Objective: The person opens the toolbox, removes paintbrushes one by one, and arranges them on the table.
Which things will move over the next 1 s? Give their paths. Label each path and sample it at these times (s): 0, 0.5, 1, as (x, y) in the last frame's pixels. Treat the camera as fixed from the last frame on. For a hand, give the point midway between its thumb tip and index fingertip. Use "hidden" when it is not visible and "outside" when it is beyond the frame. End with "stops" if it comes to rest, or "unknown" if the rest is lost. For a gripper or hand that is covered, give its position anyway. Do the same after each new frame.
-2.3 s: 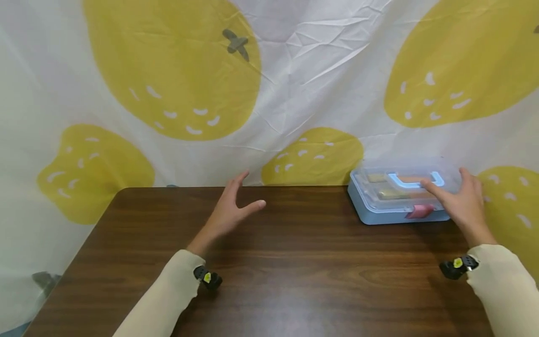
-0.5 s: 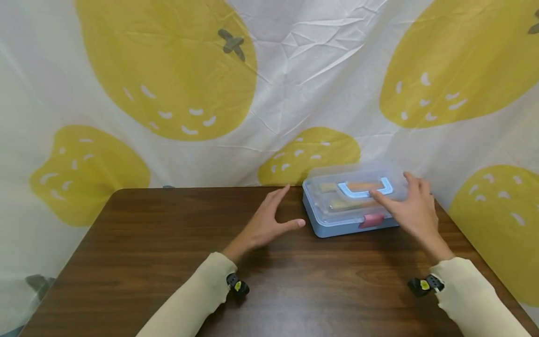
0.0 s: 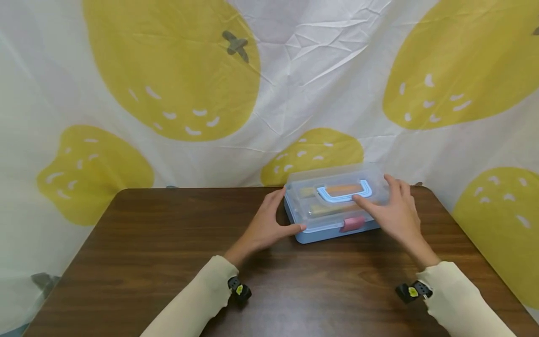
blue plastic toolbox with clear lid: (339, 203) (319, 205) (302, 207)
left hand: (298, 203) (282, 203) (264, 203)
right hand: (368, 185) (355, 188) (342, 199)

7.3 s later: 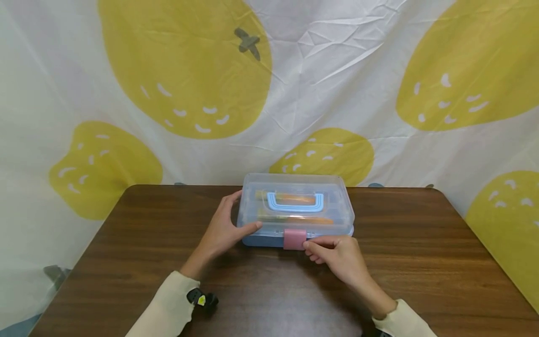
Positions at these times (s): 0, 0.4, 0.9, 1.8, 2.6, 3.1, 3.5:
right hand: (305, 240) (305, 240) (306, 243) (305, 251) (333, 224) (351, 204) (347, 207)

